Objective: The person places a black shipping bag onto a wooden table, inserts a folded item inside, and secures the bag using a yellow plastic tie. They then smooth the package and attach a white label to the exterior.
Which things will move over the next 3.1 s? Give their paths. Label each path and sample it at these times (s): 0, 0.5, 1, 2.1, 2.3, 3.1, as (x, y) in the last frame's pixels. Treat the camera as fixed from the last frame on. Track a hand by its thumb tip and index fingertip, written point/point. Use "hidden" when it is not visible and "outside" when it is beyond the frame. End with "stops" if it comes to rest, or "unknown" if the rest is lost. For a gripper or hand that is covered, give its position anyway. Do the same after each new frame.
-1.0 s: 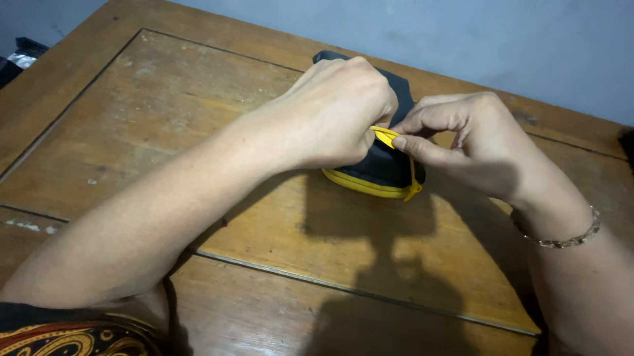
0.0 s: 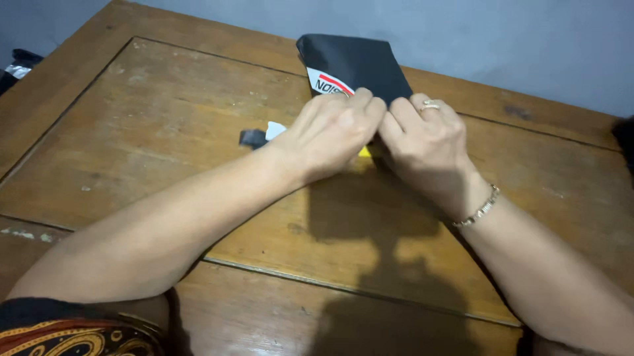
black pouch with yellow zipper: (357, 89) (356, 84) (357, 84) (366, 92) (362, 90) (363, 166)
left hand: (363, 124)/(366, 118) (355, 130)/(352, 118) (340, 153)/(334, 154) (355, 59)/(339, 48) (349, 95)/(352, 71) (362, 84)/(354, 107)
right hand: (376, 117)/(393, 129) (374, 137)/(375, 105) (363, 138)/(352, 96) (398, 164)/(370, 112) (415, 110)/(409, 85) (411, 108)/(414, 96)

